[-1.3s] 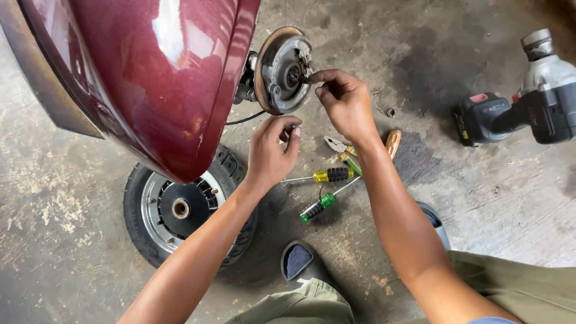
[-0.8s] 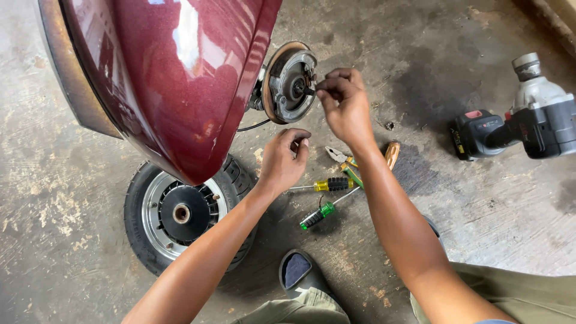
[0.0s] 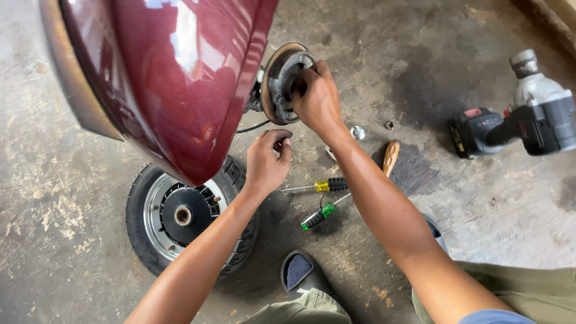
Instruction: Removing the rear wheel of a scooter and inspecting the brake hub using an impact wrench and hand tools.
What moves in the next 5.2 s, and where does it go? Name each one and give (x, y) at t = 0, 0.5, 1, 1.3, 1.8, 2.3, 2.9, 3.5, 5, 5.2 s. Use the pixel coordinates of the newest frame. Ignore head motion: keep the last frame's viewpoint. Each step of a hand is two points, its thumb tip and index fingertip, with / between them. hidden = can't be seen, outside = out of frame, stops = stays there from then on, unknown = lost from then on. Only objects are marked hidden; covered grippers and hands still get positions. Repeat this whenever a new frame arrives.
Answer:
left hand: (287, 142)/(290, 136) (289, 143)/(293, 138) (307, 174)/(309, 169) (304, 170)/(306, 164) (301, 162)/(303, 158) (297, 159)/(299, 154) (297, 161)/(298, 156) (298, 160)/(299, 155) (295, 157)/(296, 153) (290, 158)/(292, 152)
right hand: (295, 92)/(300, 84) (298, 97)/(299, 89) (302, 98)/(298, 85) (310, 99)/(317, 79) (297, 95)/(297, 88) (297, 94)/(300, 80) (309, 90)/(316, 100) (310, 89)/(317, 97) (307, 92)/(313, 95) (333, 83)/(334, 79)

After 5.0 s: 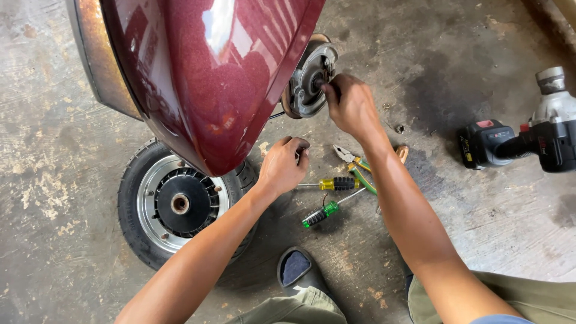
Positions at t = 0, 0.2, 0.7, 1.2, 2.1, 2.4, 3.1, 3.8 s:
small shiny metal nut: (370, 133) (370, 133) hidden hidden (329, 85) (323, 84) (321, 82) (316, 81)
right hand: (325, 86)/(330, 90) (353, 80)/(353, 76) (357, 125)/(358, 122) (361, 135)/(362, 135) (320, 87)/(327, 81) (315, 87)/(323, 82) (319, 93)/(316, 82) (363, 97)/(369, 85)

